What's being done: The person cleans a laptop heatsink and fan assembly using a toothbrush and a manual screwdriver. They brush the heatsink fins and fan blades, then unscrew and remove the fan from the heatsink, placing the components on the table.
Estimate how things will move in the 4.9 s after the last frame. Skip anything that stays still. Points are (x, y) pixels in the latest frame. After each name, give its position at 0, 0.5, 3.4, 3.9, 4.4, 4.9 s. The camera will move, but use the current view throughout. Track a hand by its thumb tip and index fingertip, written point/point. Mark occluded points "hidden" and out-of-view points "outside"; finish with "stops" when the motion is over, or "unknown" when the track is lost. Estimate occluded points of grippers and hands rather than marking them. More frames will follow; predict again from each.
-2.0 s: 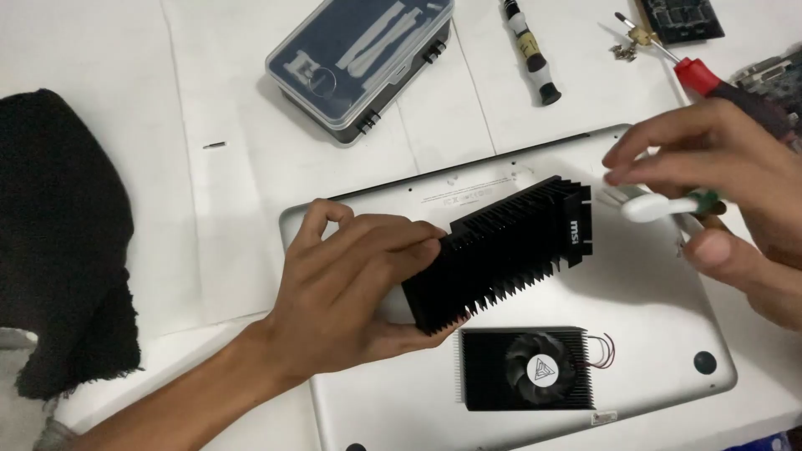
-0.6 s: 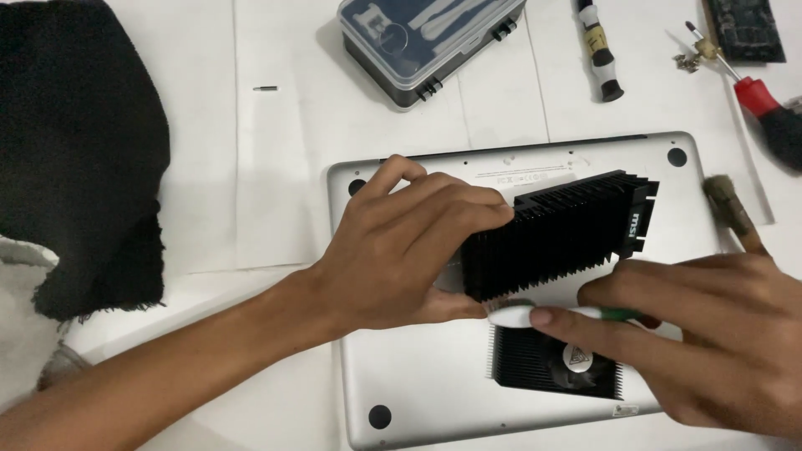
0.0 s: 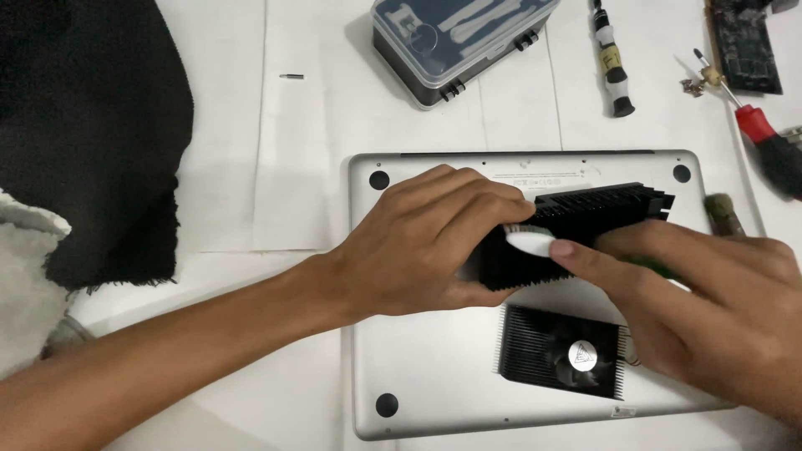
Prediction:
black finned MSI heatsink: (570, 231) (560, 238) (522, 209) (445, 204) (470, 252) (495, 245)
green and white toothbrush: (620, 258) (646, 299) hidden outside (792, 285) (751, 283)
left hand: (540, 290)/(523, 215) (527, 276)/(523, 213) (507, 232)/(549, 221) (471, 210)/(458, 222) (478, 245)/(424, 255) (555, 354)/(551, 334)
right hand: (642, 249)/(559, 243) (673, 309)/(612, 266) outside (663, 297)/(739, 204) (750, 358)/(677, 219) (658, 325)/(673, 222)

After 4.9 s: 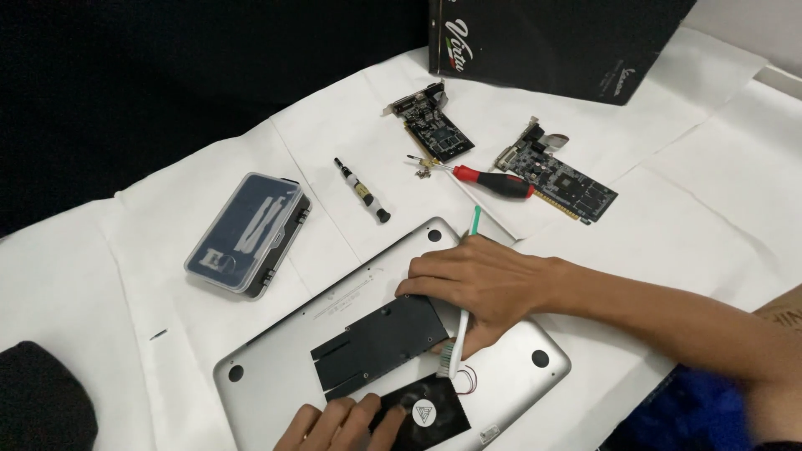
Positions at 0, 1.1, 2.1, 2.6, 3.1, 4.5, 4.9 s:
black finned MSI heatsink: (380, 346) (398, 322) stops
small black heatsink with fan: (420, 416) (425, 430) (345, 361) (354, 363) (360, 366) stops
left hand: (397, 425)/(400, 407) (411, 416)/(407, 412) (359, 387)/(338, 344) (375, 394)/(342, 333) (378, 396)/(341, 336) (376, 399)/(346, 348) (374, 400)/(346, 348)

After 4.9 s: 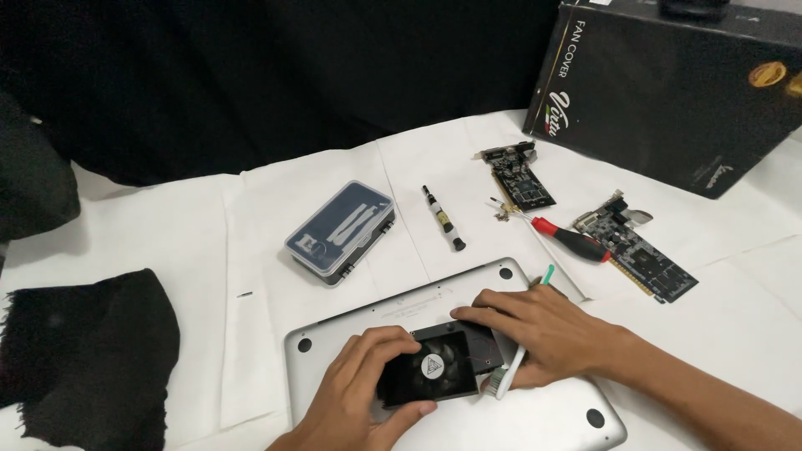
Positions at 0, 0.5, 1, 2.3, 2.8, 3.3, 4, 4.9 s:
small black heatsink with fan: (426, 370) (426, 368) (424, 366) (435, 375) (433, 378) (434, 386) (434, 397) (423, 375)
green and white toothbrush: (525, 338) (525, 340) (526, 340) (521, 371) (521, 368) (526, 367) (534, 373) (528, 323)
left hand: (432, 402)/(418, 347) (433, 403)/(419, 348) (430, 397)/(432, 361) (439, 401)/(427, 362) (439, 403)/(427, 369) (440, 416)/(426, 370) (396, 377)/(445, 354) (420, 378)/(439, 337)
right hand: (488, 383)/(458, 312) (487, 380)/(457, 313) (488, 380)/(457, 315) (474, 390)/(469, 379) (474, 415)/(458, 362) (470, 398)/(462, 355) (486, 431)/(484, 372) (502, 353)/(507, 333)

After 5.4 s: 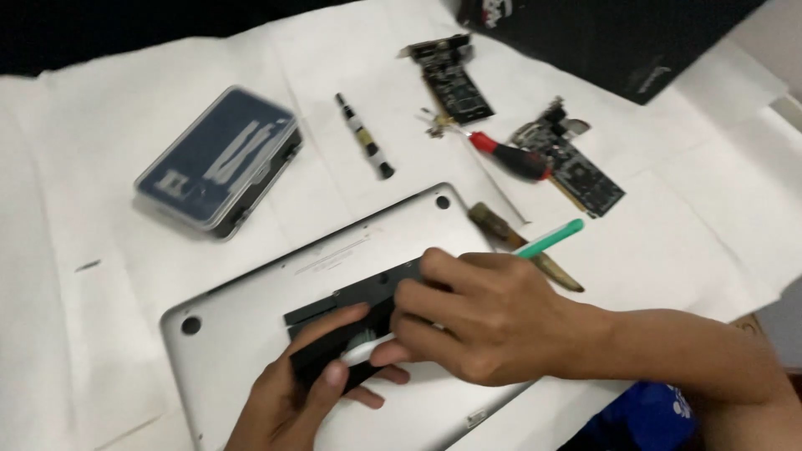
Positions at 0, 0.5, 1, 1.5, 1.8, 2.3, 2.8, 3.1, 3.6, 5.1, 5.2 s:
small black heatsink with fan: (343, 352) (320, 344) (342, 342) (339, 349) (340, 363) (337, 351) (329, 353) (331, 363) (355, 360) stops
green and white toothbrush: (464, 294) (442, 294) (474, 272) (494, 268) (513, 307) (494, 307) (460, 340) (526, 288) (479, 305) stops
left hand: (343, 361)/(362, 307) (322, 350)/(340, 303) (322, 347)/(340, 298) (311, 359)/(331, 303) (320, 375)/(343, 328) (293, 374)/(343, 305) (272, 359)/(331, 307) (281, 378)/(339, 312) (350, 378)/(348, 315) (315, 378)/(352, 317) (345, 392)/(352, 321)
right hand: (368, 357)/(421, 329) (386, 350)/(434, 325) (402, 321)/(460, 302) (411, 319)/(474, 302) (446, 367)/(497, 340) (453, 346)/(394, 311) (401, 381)/(360, 358) (466, 310)/(442, 234) (414, 361)/(401, 294) stops

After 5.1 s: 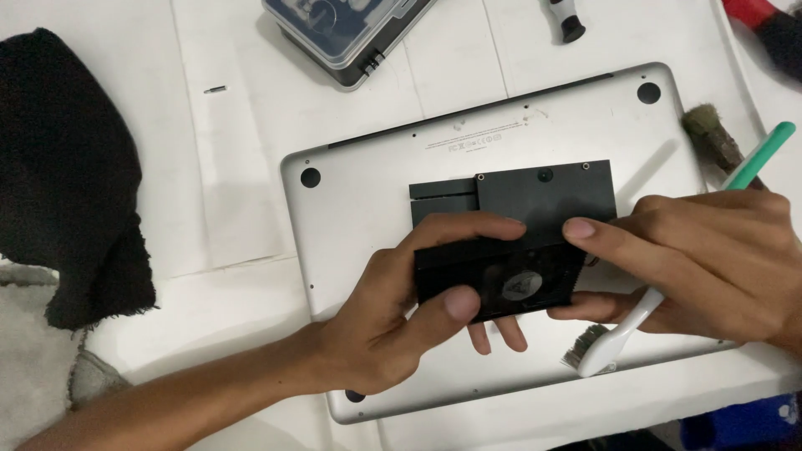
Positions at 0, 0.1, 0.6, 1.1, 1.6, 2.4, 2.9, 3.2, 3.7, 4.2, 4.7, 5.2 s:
small black heatsink with fan: (500, 282) (501, 283) (502, 289) (531, 326) (537, 340) (536, 339) (539, 336) (539, 339) (526, 327) stops
green and white toothbrush: (683, 253) (683, 253) (686, 257) (740, 298) (785, 291) (756, 133) (741, 53) stops
precision screwdriver with yellow label: (564, 10) (564, 10) (564, 10) (564, 10) (564, 10) (564, 10) outside outside (747, 0) outside (653, 90) (608, 149)
small metal screwdriver bit: (215, 89) (215, 89) (215, 89) (215, 89) (215, 89) (215, 89) (215, 89) (215, 89) (215, 89) (288, 106) (429, 139) (456, 186)
left hand: (469, 296)/(515, 229) (495, 320)/(517, 234) (501, 305)/(518, 235) (525, 390)/(536, 260) (530, 368)/(523, 292) (557, 383)/(538, 290) (540, 389)/(536, 295) (536, 387)/(532, 300) (387, 148)/(397, 164) (206, 92)/(215, 98) (409, 165)/(424, 137) (439, 199)/(423, 194)
right hand: (562, 296)/(574, 220) (561, 298)/(574, 221) (566, 307)/(575, 227) (610, 368)/(596, 256) (743, 328)/(681, 254) (643, 66)/(638, 7) (586, 3)/outside outside outside outside outside/(728, 40) (735, 122)/(690, 90)

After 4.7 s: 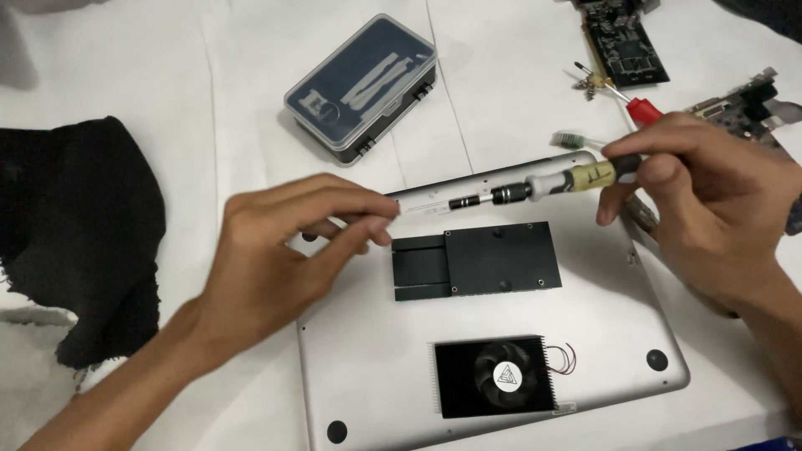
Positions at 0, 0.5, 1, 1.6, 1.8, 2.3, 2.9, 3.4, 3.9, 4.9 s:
precision screwdriver with yellow label: (564, 182) (534, 220) (544, 218) (557, 212) (554, 217) (543, 225) (686, 265) (676, 351) (617, 400) (528, 430)
small metal screwdriver bit: (401, 213) (421, 247) (414, 246) (414, 240) (415, 243) (418, 256) (487, 316) (532, 355) (516, 390) (482, 406)
left hand: (386, 231)/(397, 211) (409, 257)/(396, 252) (404, 245)/(384, 254) (402, 252)/(387, 247) (407, 255)/(390, 248) (406, 255)/(393, 268) (486, 383)/(501, 369) (495, 420)/(478, 324) (495, 427)/(483, 349) (495, 427)/(473, 352)
right hand: (651, 160)/(610, 151) (609, 205)/(585, 183) (609, 214)/(584, 187) (655, 195)/(630, 172) (650, 205)/(620, 178) (609, 215)/(584, 190) (707, 262)/(699, 277) (709, 334)/(700, 326) (669, 400)/(637, 369) (568, 410)/(558, 410)

